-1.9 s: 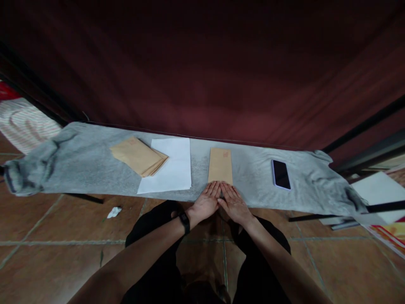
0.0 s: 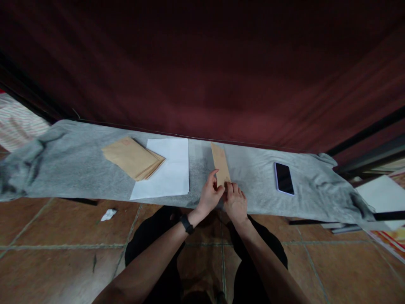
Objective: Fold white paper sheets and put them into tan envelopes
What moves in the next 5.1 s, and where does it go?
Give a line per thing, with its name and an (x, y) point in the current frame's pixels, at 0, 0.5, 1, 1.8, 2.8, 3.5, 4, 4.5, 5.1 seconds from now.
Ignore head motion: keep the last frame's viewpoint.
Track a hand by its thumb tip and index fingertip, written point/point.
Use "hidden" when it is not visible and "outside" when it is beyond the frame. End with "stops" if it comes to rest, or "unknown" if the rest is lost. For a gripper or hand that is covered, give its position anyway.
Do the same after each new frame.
left hand: (221, 187)/(219, 171) (228, 197)/(233, 186) (223, 197)/(230, 191) (226, 188)/(229, 180) (226, 173)/(229, 164) (229, 201)/(234, 188) (229, 213)/(232, 194) (221, 214)/(222, 195) (224, 207)/(225, 192)
right hand: (226, 191)/(226, 184) (227, 190)/(225, 194) (237, 193)/(233, 189) (219, 206)/(223, 191) (230, 194)/(223, 189) (237, 192)/(230, 191) (237, 190)/(232, 187) (237, 188)/(235, 185) (235, 187)/(236, 186)

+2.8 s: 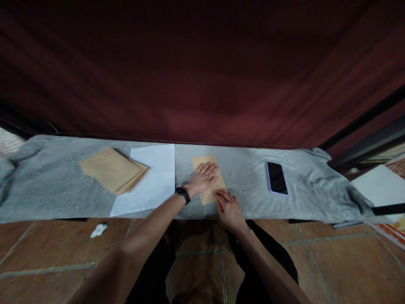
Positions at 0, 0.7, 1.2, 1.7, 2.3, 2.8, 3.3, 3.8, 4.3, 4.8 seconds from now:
tan envelope: (209, 178) (209, 175) (210, 176) (209, 177) (210, 176) (236, 168) (246, 173) stops
left hand: (215, 178)/(218, 168) (219, 209)/(224, 193) (219, 223)/(221, 200) (210, 225)/(211, 203) (213, 216)/(214, 200) (213, 208)/(215, 194) (212, 209)/(214, 197) (183, 193)/(175, 181) (164, 196)/(168, 194) (157, 194)/(151, 199)
right hand: (219, 202)/(212, 196) (227, 198)/(220, 197) (227, 196)/(221, 193) (227, 193)/(226, 190) (225, 193)/(227, 192) (248, 185)/(253, 187) (261, 191)/(262, 190) (254, 193)/(257, 188) (221, 193)/(217, 189) (209, 193)/(205, 192)

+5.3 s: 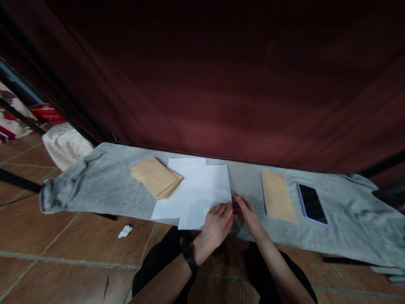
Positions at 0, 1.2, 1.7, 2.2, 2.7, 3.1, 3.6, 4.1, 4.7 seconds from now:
white paper sheet: (206, 195) (236, 193) (235, 192) (235, 192) (233, 193) (234, 193) (232, 193) (236, 191) (236, 191)
left hand: (230, 215)/(234, 215) (234, 213)/(237, 199) (227, 207)/(225, 192) (235, 190)/(237, 178) (227, 179)/(224, 170) (231, 174)/(227, 166) (236, 173)/(232, 165) (238, 198)/(237, 187) (230, 208)/(228, 192)
right hand: (237, 199)/(232, 199) (235, 205)/(232, 194) (241, 207)/(245, 194) (240, 185)/(238, 178) (237, 181)/(240, 174) (242, 183)/(244, 174) (241, 185)/(245, 176) (241, 190)/(243, 180) (244, 207)/(247, 192)

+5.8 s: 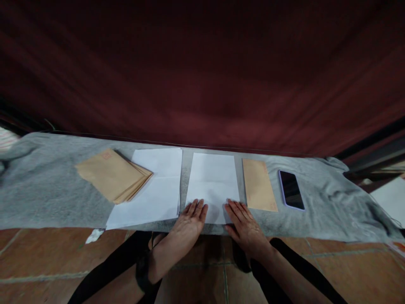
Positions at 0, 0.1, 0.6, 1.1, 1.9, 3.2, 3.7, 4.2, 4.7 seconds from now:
white paper sheet: (213, 186) (213, 186) (215, 194) (216, 193) (225, 171) (214, 187) stops
left hand: (194, 221)/(207, 207) (195, 218)/(207, 207) (195, 220)/(201, 209) (196, 212)/(199, 211) (196, 181)/(194, 182) (221, 209)/(218, 190) (208, 228)/(212, 206) (208, 225)/(213, 206) (219, 221)/(219, 202)
right hand: (228, 225)/(224, 206) (229, 224)/(224, 206) (241, 214)/(236, 215) unknown

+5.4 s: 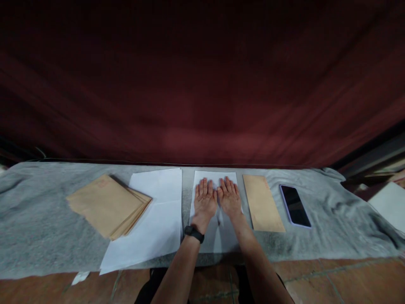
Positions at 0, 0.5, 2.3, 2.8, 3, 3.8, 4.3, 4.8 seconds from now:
white paper sheet: (215, 209) (215, 209) (217, 207) (221, 213) (222, 213) (218, 205) stops
left hand: (213, 193)/(210, 182) (213, 190)/(212, 179) (206, 239)/(211, 240) (199, 243)/(200, 232) (203, 226)/(200, 230) (198, 203)/(195, 213) (198, 204)/(195, 212) (198, 201)/(196, 204)
right hand: (220, 190)/(221, 180) (221, 189)/(222, 179) (242, 255)/(232, 227) (245, 228)/(244, 236) (246, 223)/(241, 223) (241, 207)/(241, 207) (239, 202)/(242, 201) (239, 201)/(242, 195)

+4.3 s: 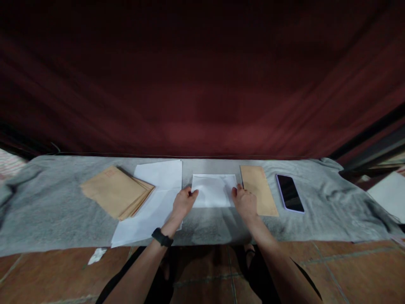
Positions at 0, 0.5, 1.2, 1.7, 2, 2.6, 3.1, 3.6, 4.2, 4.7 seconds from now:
left hand: (196, 191)/(193, 199) (196, 189)/(195, 192) (196, 190)/(192, 186) (204, 193)/(205, 183) (221, 203)/(214, 187) (204, 200)/(199, 186) (212, 211)/(211, 195) (208, 209)/(203, 193) (211, 196)/(209, 183) (209, 188)/(207, 176)
right hand: (235, 190)/(238, 189) (235, 189)/(238, 184) (215, 196)/(216, 184) (216, 196)/(216, 184) (218, 198)/(216, 185) (228, 200)/(231, 186) (218, 217)/(220, 199) (225, 212)/(231, 195) (218, 196)/(223, 184) (221, 185)/(225, 177)

